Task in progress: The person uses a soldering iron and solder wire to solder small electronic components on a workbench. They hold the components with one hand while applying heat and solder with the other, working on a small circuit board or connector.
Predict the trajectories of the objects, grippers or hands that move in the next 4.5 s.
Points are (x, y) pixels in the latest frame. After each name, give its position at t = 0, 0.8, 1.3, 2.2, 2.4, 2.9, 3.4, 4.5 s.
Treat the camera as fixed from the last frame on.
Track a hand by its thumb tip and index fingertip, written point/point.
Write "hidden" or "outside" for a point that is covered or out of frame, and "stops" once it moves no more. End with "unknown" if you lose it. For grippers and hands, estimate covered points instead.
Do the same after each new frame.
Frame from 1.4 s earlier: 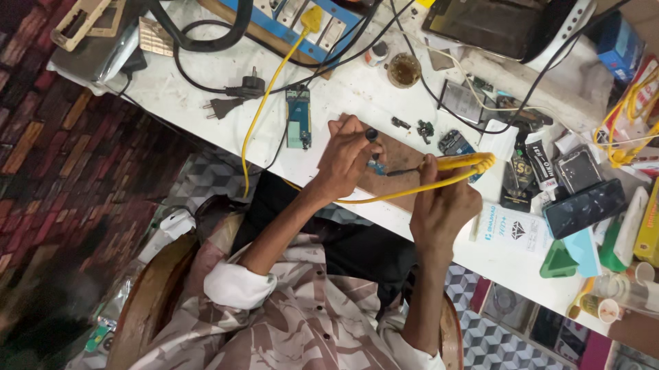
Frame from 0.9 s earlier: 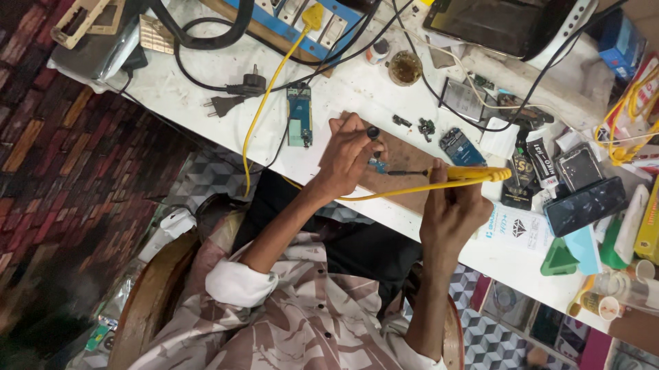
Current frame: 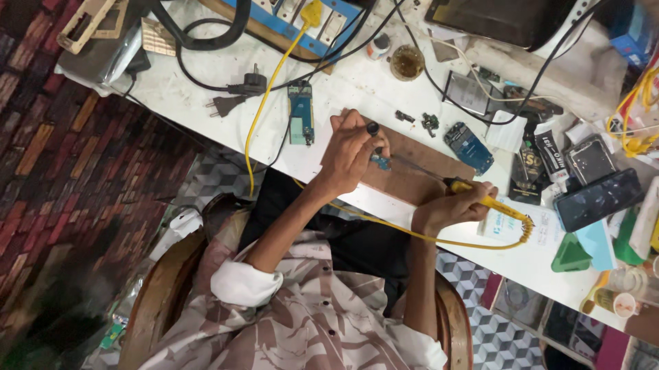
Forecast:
right hand: (491, 188)/(471, 187) (491, 196)/(466, 194) (490, 193)/(464, 192) (475, 179)/(461, 188) (480, 179)/(463, 185) (482, 179)/(466, 182) (492, 178)/(463, 186) (490, 182)/(461, 184)

